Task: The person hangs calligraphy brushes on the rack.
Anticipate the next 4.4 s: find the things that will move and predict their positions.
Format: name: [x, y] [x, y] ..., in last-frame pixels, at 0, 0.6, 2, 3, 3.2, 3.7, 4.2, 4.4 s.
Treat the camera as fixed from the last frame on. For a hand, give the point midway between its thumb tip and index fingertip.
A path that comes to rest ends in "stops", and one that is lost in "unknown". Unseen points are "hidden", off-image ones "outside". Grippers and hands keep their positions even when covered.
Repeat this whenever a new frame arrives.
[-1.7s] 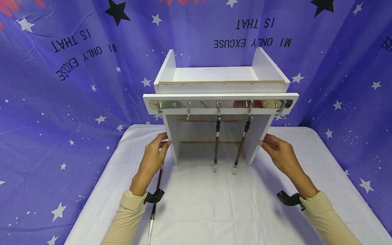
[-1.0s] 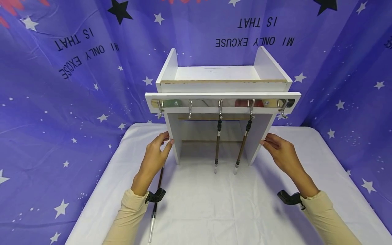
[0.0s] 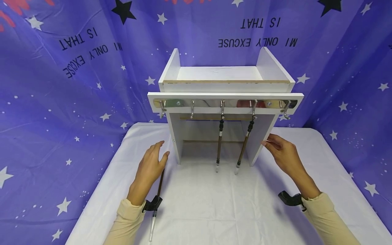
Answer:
brown calligraphy brush: [159, 191] [159, 191] [159, 193] [159, 192] [159, 192] [159, 192] [156, 186] [155, 183]
left hand: [165, 147] [160, 165] [160, 181] [160, 181] [160, 180] [160, 181] [158, 174] [157, 172]

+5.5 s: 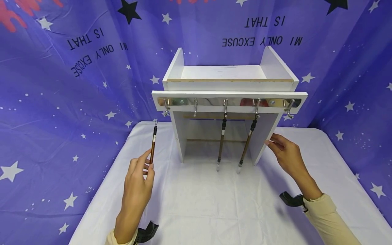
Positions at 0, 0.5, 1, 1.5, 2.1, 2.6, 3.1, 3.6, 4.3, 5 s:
brown calligraphy brush: [151, 163] [159, 158] [175, 151] [182, 150] [186, 147] [188, 147] [189, 146] [190, 146] [192, 145] [194, 145]
left hand: [149, 159] [157, 158] [173, 153] [180, 152] [184, 151] [186, 151] [187, 149] [188, 148] [190, 146] [191, 144]

